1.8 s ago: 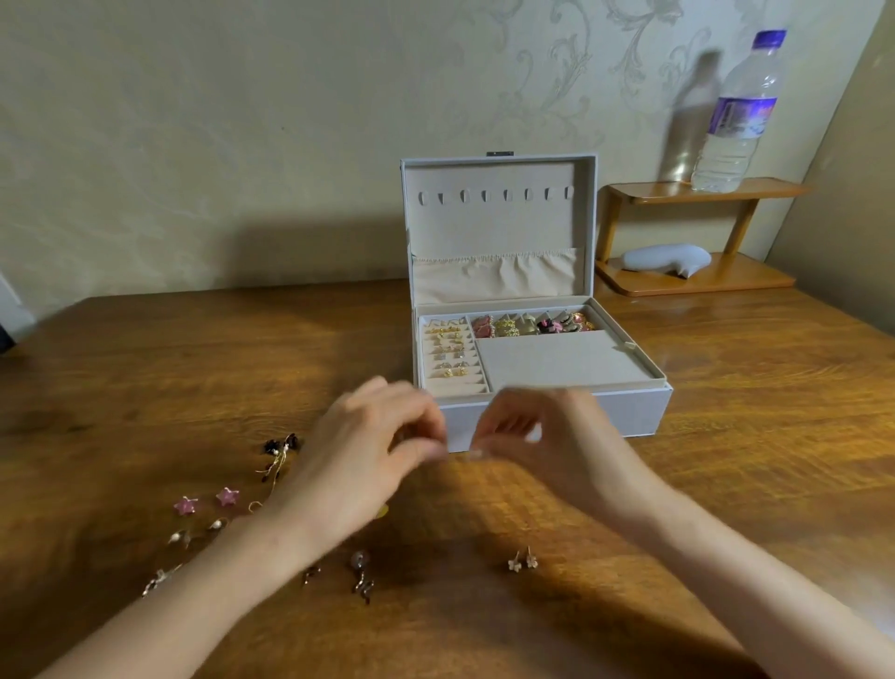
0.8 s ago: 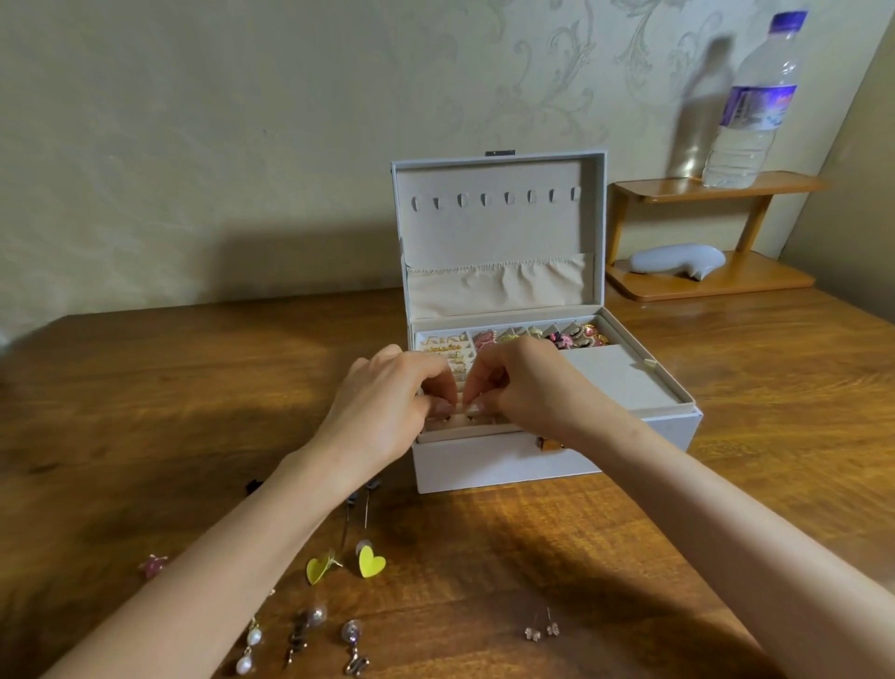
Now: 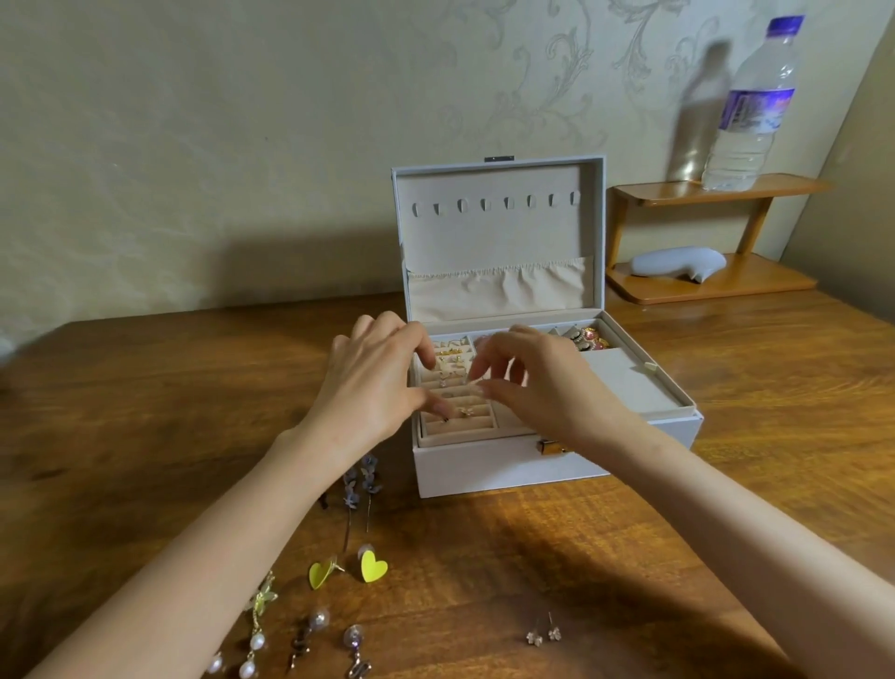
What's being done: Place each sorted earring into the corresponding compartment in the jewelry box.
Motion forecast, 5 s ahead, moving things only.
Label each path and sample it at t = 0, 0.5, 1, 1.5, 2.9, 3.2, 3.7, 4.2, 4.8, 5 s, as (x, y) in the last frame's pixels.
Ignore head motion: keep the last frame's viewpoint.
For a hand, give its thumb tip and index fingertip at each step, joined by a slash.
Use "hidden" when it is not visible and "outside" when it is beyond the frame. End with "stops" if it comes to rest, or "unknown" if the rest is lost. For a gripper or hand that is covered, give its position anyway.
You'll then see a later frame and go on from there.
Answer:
crystal flower stud earring: (534, 638) (534, 638) (534, 638) (534, 638) (534, 638) (534, 638) (523, 597) (510, 554) (453, 411) (458, 414)
crystal flower stud earring: (554, 633) (554, 633) (554, 633) (554, 633) (554, 633) (554, 633) (555, 636) (550, 551) (470, 404) (465, 412)
left hand: (462, 401)/(441, 356) (463, 400)/(438, 305) (451, 387)/(433, 322) (435, 462)/(434, 427) (456, 468)/(447, 424) (484, 508)/(464, 451) (567, 651)/(548, 616) (520, 565)/(507, 553) (457, 424)/(457, 422) (462, 422)/(464, 422)
right hand: (477, 385)/(470, 378) (481, 457)/(451, 408) (474, 424)/(453, 394) (451, 447)/(436, 409) (467, 445)/(451, 413) (518, 506)/(501, 463) (550, 665)/(547, 618) (545, 557)/(557, 551) (472, 408)/(469, 400) (464, 416)/(463, 412)

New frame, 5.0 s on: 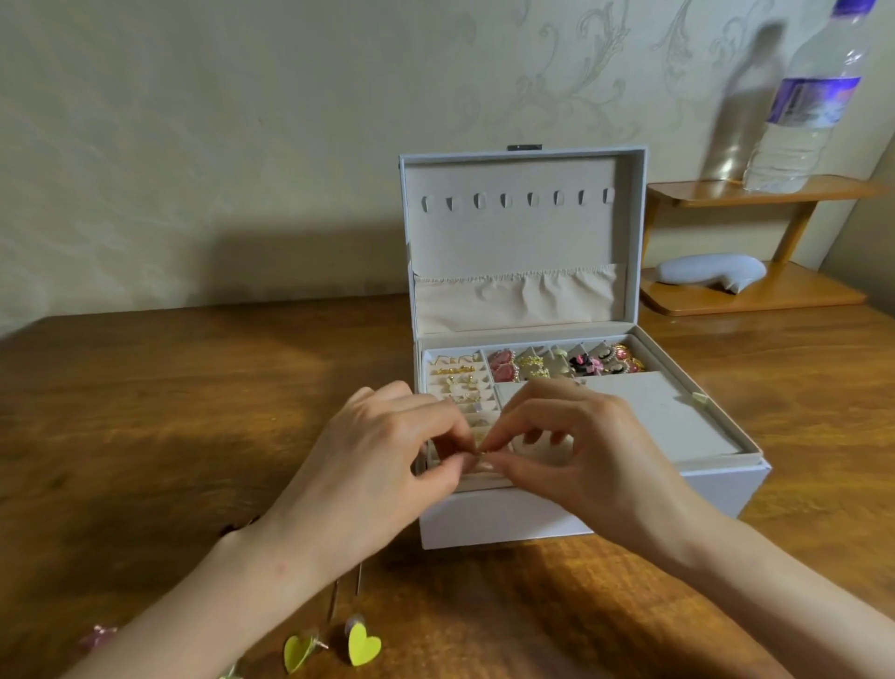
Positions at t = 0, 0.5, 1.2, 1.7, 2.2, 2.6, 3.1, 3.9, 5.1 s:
white inner cover flap: (650, 410) (650, 410) (650, 410) (650, 410) (650, 410) (650, 410) (623, 423) (601, 328) (357, 481)
crystal flower stud earring: (481, 454) (493, 464) (488, 461) (494, 468) (494, 468) (494, 468) hidden hidden hidden
left hand: (478, 468)/(480, 466) (479, 474)/(480, 474) (466, 472)/(464, 476) (479, 465)/(469, 469) (429, 439)/(475, 428) (362, 462)/(477, 472) (530, 607)/(571, 451) (457, 532)/(575, 434) (365, 463)/(351, 441)
right hand: (480, 459)/(479, 453) (485, 457)/(492, 460) (479, 454)/(500, 449) (519, 399)/(534, 409) (549, 383)/(557, 391) (588, 371)/(589, 371) (668, 402)/(666, 377) (705, 388)/(710, 335) (585, 423)/(559, 381)

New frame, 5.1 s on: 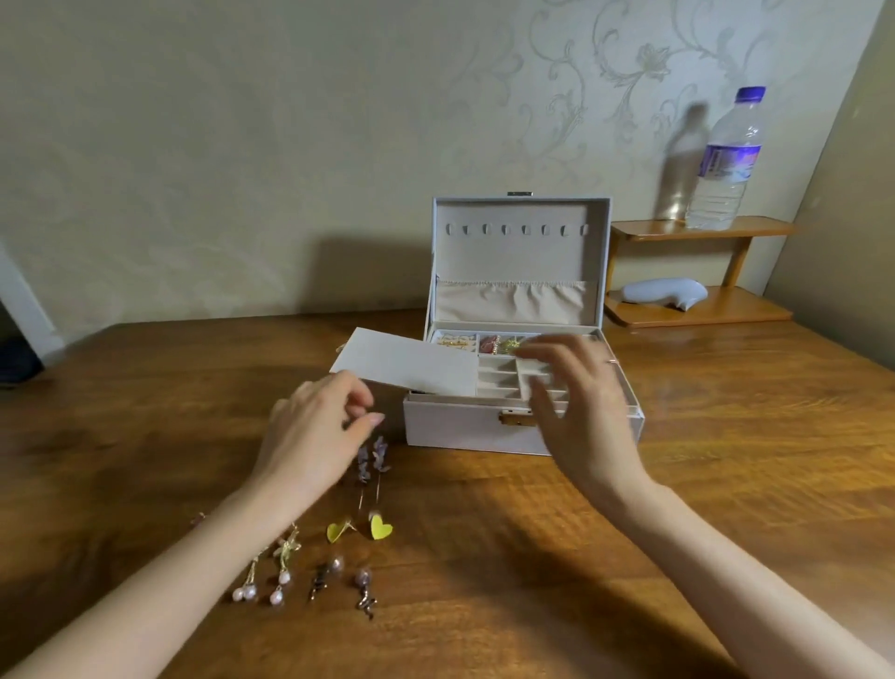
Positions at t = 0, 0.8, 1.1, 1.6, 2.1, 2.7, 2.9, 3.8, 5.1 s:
blue flower dangle earring: (364, 466) (348, 474) (374, 423) (485, 335) (497, 355) (494, 365) stops
blue flower dangle earring: (380, 456) (378, 460) (411, 424) (540, 341) (544, 337) (508, 339) (508, 362) (488, 364) (498, 368)
left hand: (384, 411)/(375, 396) (369, 433)/(368, 434) (398, 395)/(400, 387) (487, 316)/(489, 318) (499, 338)/(495, 339) (464, 326)/(464, 324) (456, 326)/(456, 327) (431, 341)/(431, 341) (325, 447)/(333, 424)
right hand: (532, 380)/(515, 351) (387, 429)/(388, 427) (423, 400)/(427, 401) (549, 331)/(553, 336) (557, 327)/(561, 332) (517, 326)/(516, 335) (520, 352)/(519, 359) (487, 360)/(502, 363) (328, 460)/(330, 442)

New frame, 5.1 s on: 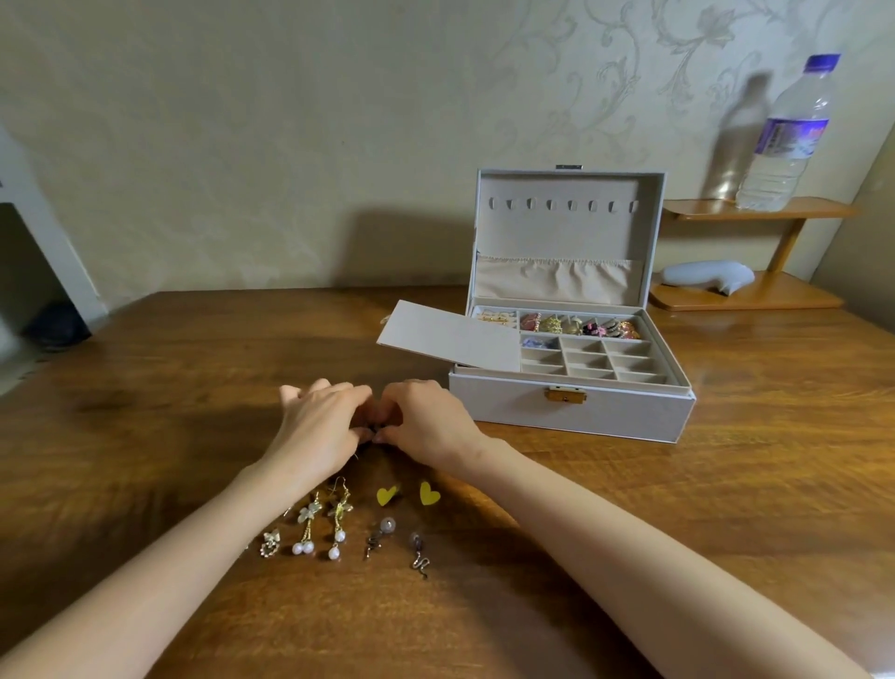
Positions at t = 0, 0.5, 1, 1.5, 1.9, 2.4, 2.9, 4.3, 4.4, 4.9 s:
white jewelry box: (566, 323) (566, 323) (566, 323) (566, 323) (566, 323) (566, 323) (566, 323) (476, 325) stops
small black bow earring: (366, 433) (430, 385) (556, 331) (591, 334) (566, 339) (531, 347) (495, 354) stops
small black bow earring: (376, 433) (440, 388) (584, 335) (604, 330) (598, 331) (587, 342) (502, 354) stops
left hand: (370, 416)/(377, 394) (429, 373)/(437, 366) (563, 323)/(557, 317) (588, 328)/(592, 325) (565, 328)/(575, 327) (551, 326)/(549, 319) (547, 355)/(530, 343) (456, 422)/(447, 390) (452, 425)/(444, 394) (415, 495)/(407, 474)
right hand: (374, 428)/(375, 411) (442, 393)/(441, 382) (579, 338)/(588, 328) (606, 334)/(605, 326) (599, 328)/(598, 322) (584, 339)/(581, 336) (615, 320)/(617, 315) (575, 339)/(569, 309) (570, 338)/(564, 313) (449, 451)/(433, 444)

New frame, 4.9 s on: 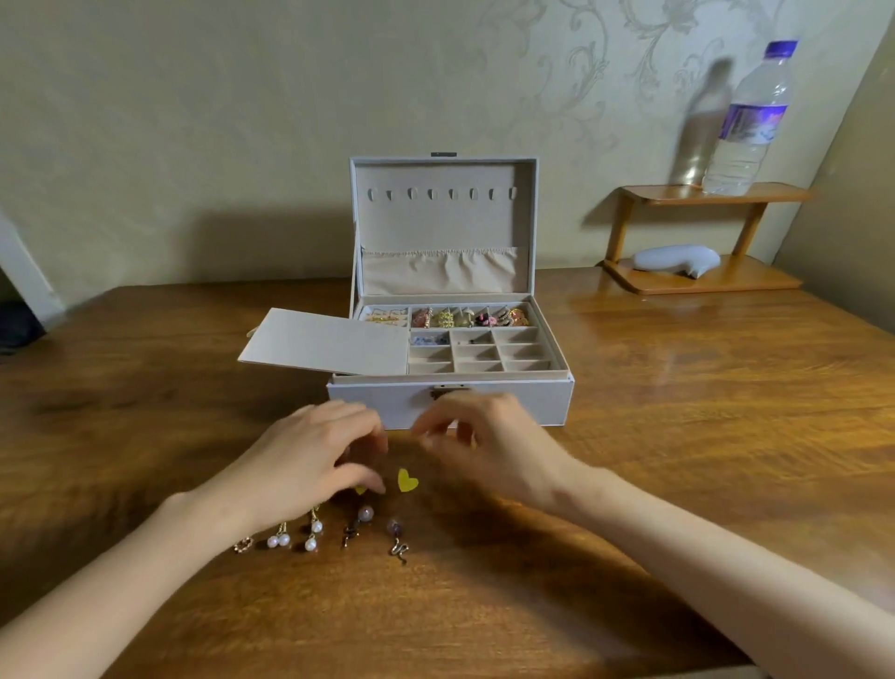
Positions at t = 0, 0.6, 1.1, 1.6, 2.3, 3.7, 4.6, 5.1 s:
yellow heart earring: (359, 487) (398, 457) (504, 334) (512, 336) hidden (511, 339) (511, 339) hidden
yellow heart earring: (407, 480) (419, 478) (525, 361) (539, 317) (521, 336) (521, 338) (521, 338) hidden
black flower gold-chain earring: hidden hidden hidden hidden hidden (324, 442) (385, 420) (409, 426)
black flower gold-chain earring: hidden hidden hidden hidden hidden (338, 440) (402, 395) (423, 373)
left hand: (393, 482)/(384, 461) (391, 456)/(389, 452) (509, 332)/(513, 322) (501, 324)/(519, 324) (463, 304)/(458, 290) (340, 418)/(330, 422) (391, 393)/(393, 388) (412, 400)/(417, 375)
right hand: (426, 437)/(410, 430) (414, 474)/(410, 464) (528, 357)/(531, 354) (542, 313)/(535, 307) (535, 328)/(514, 317) (388, 431)/(385, 427) (397, 395)/(406, 389) (414, 380)/(420, 372)

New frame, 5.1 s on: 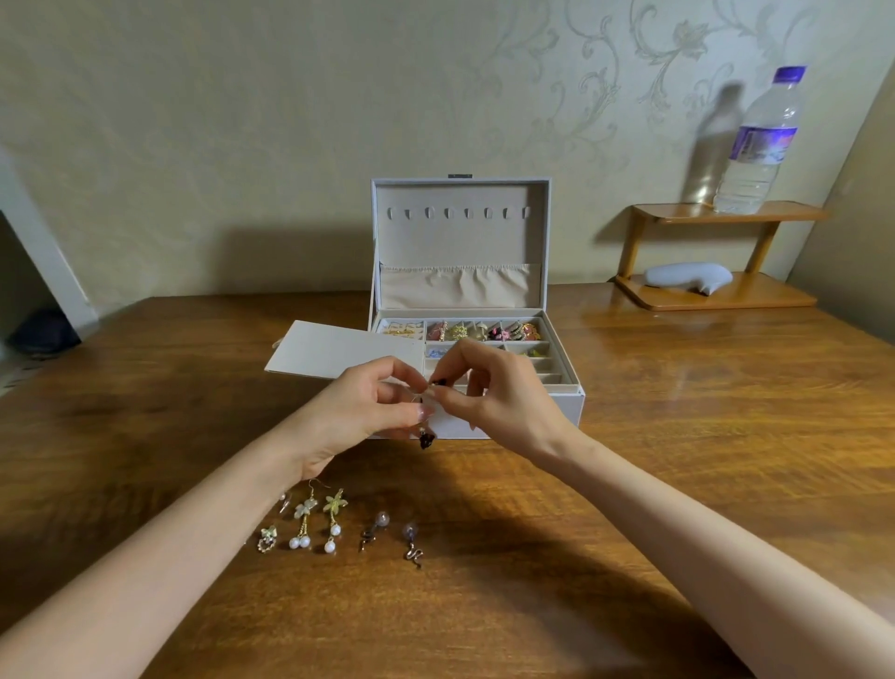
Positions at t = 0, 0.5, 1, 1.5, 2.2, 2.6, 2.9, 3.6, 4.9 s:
black flower gold-chain earring: (425, 435) (410, 394) (415, 350) (428, 345) (440, 367) (437, 370) (437, 370) (440, 370) (432, 367)
black flower gold-chain earring: (439, 385) (455, 339) (431, 346) (453, 369) stops
left hand: (428, 410)/(433, 387) (430, 374)/(425, 336) (424, 337)/(429, 320) (437, 332)/(435, 324) (453, 361)/(446, 357) (412, 327)/(444, 335) (397, 336)/(436, 331) (408, 348)/(444, 341) (401, 515)/(390, 506)
right hand: (430, 392)/(436, 384) (447, 344)/(452, 338) (435, 347)/(437, 340) (450, 366)/(447, 358) (465, 338)/(462, 339) (483, 346)/(451, 353) (476, 354)/(448, 360) (476, 351)/(445, 356) (385, 539)/(387, 505)

